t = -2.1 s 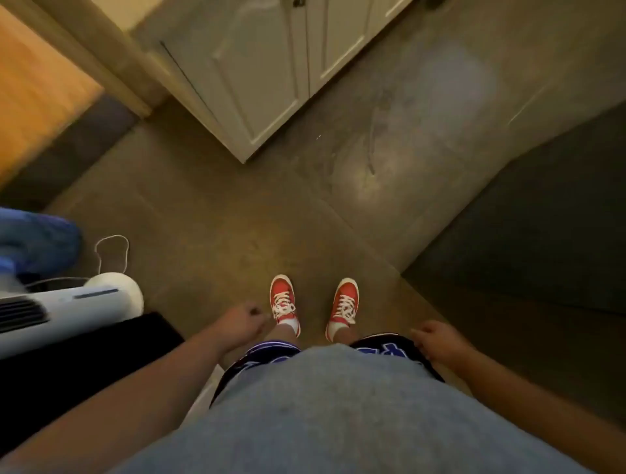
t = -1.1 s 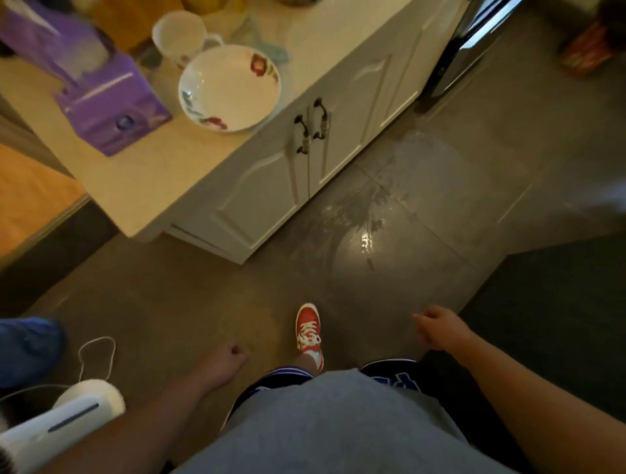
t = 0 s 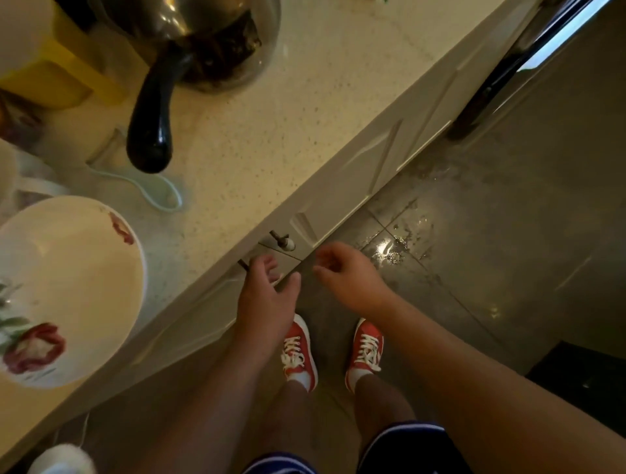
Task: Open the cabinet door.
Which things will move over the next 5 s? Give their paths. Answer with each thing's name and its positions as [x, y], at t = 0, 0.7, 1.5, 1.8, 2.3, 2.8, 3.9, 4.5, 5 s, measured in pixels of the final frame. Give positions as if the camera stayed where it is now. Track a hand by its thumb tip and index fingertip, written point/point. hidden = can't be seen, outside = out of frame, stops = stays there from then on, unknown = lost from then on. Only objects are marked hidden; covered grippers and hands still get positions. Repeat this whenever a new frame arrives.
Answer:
white cabinet door: [342, 191] [337, 197] [395, 212] [414, 191] [427, 156] [464, 128] [413, 183] stops
left hand: [296, 271]/[275, 249] [290, 294]/[271, 261] [397, 321]/[405, 287] [459, 299]/[497, 271] [539, 269]/[598, 246] [588, 224]/outside [394, 315]/[383, 303] [286, 269]/[259, 263] [296, 281]/[265, 287]
right hand: [316, 268]/[313, 253] [284, 277]/[293, 255] [385, 313]/[419, 294] [439, 313]/[478, 292] [517, 277]/[525, 277] [572, 231]/[577, 227] [396, 291]/[391, 285] [291, 265]/[278, 239] [296, 282]/[276, 274]

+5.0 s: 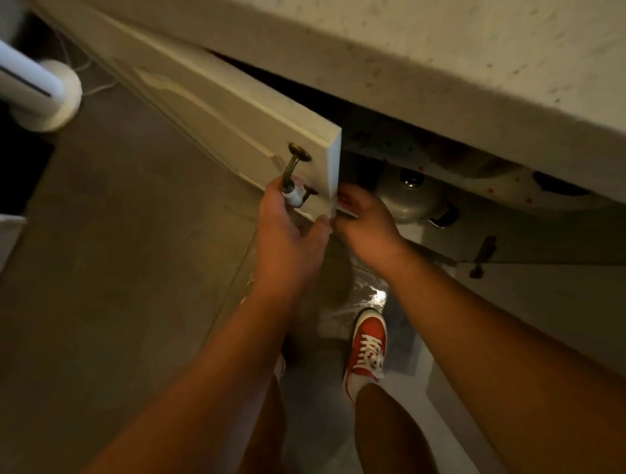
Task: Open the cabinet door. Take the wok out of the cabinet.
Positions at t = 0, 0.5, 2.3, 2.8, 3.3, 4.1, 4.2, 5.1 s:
white cabinet door: [220, 117] [158, 182] hidden [113, 166] stops
black wok with wooden handle: [290, 47] [290, 47] [290, 47] [290, 47] [290, 47] [271, 68] [271, 68] [276, 75]
left hand: [326, 216]/[302, 179] [256, 283]/[214, 248] unknown
right hand: [323, 219]/[321, 189] [260, 255]/[255, 262] unknown

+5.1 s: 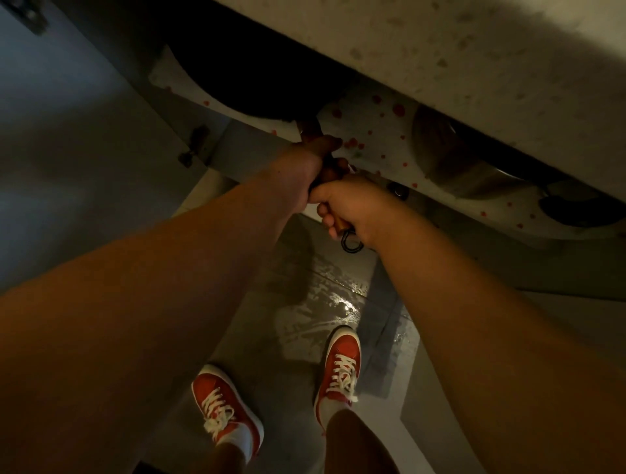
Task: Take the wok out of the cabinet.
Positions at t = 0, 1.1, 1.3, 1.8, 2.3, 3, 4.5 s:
black wok with wooden handle: [259, 68] [270, 229] [299, 272] outside hidden hidden hidden
left hand: [339, 144]/[340, 156] outside outside unknown
right hand: [309, 204]/[316, 203] outside outside unknown

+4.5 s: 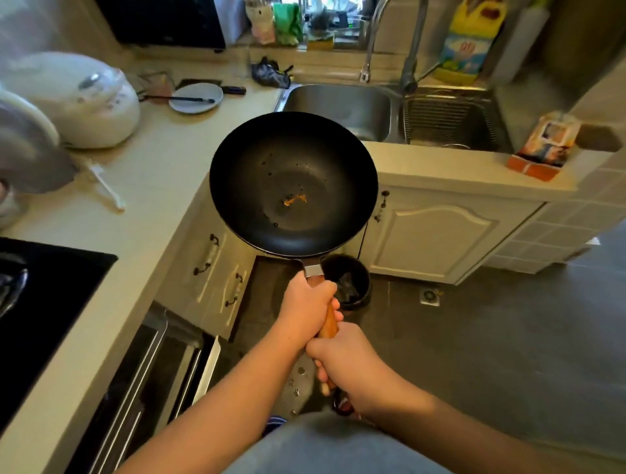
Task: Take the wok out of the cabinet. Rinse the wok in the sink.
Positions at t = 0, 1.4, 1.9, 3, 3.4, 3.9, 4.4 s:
black wok with wooden handle: [293, 186] [314, 59] [335, 72] [348, 95] [344, 104] stops
left hand: [331, 284]/[329, 279] [340, 115]/[340, 113] [351, 118]/[354, 114] [354, 129]/[355, 123] [353, 128]/[352, 126] stops
right hand: [311, 355]/[311, 356] [339, 130]/[340, 128] [351, 123]/[356, 111] [340, 119]/[342, 117] [415, 75]/[415, 83] [429, 68]/[429, 69] [428, 75]/[433, 76]

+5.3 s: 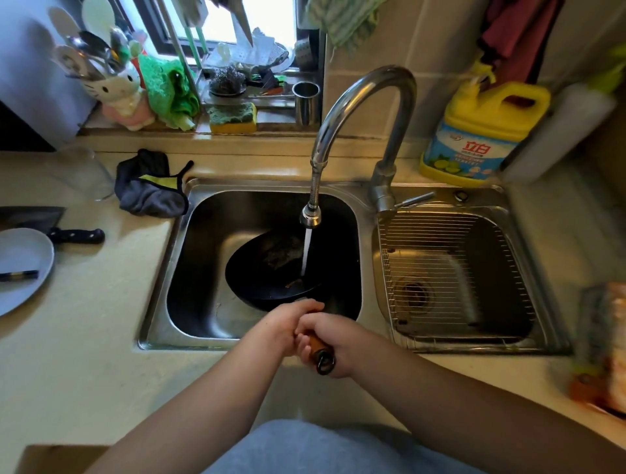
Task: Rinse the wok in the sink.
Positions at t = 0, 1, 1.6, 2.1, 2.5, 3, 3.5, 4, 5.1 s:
black wok with wooden handle: [282, 269] [265, 240] [258, 255] [292, 262] [288, 249] [241, 235] [246, 247] [263, 262] [279, 270]
left hand: [323, 307]/[316, 325] [345, 319]/[342, 315] [339, 317]/[331, 320] [359, 322]/[361, 324] [362, 319]/[364, 317] [336, 306]/[332, 306] [323, 315]/[317, 319] [326, 310]/[323, 324] [327, 288]/[324, 296]
right hand: [296, 334]/[296, 331] [347, 367]/[338, 355] [342, 371]/[336, 361] [361, 382]/[348, 371] [367, 378]/[357, 362] [342, 362]/[331, 349] [329, 379]/[324, 366] [346, 389]/[332, 375] [334, 325]/[322, 323]

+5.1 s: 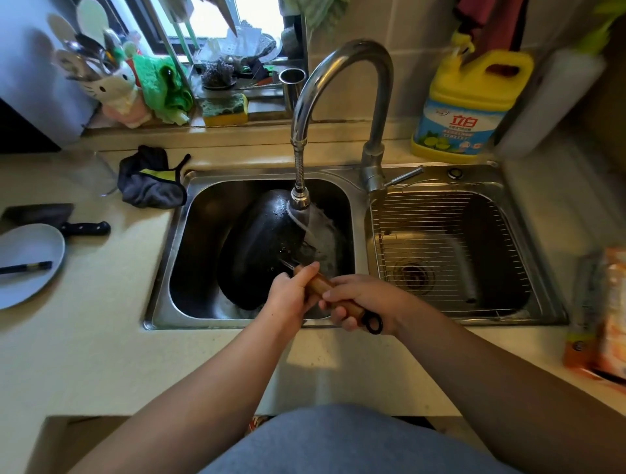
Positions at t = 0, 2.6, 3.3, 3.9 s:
black wok with wooden handle: [269, 249] [273, 236] [265, 244] [251, 237]
left hand: [317, 265]/[316, 274] [287, 261]/[286, 267] [290, 270]/[289, 274] [271, 268]/[271, 271]
right hand: [321, 298]/[311, 297] [262, 268]/[252, 285] [271, 297]/[274, 307] [393, 180]/[389, 188]

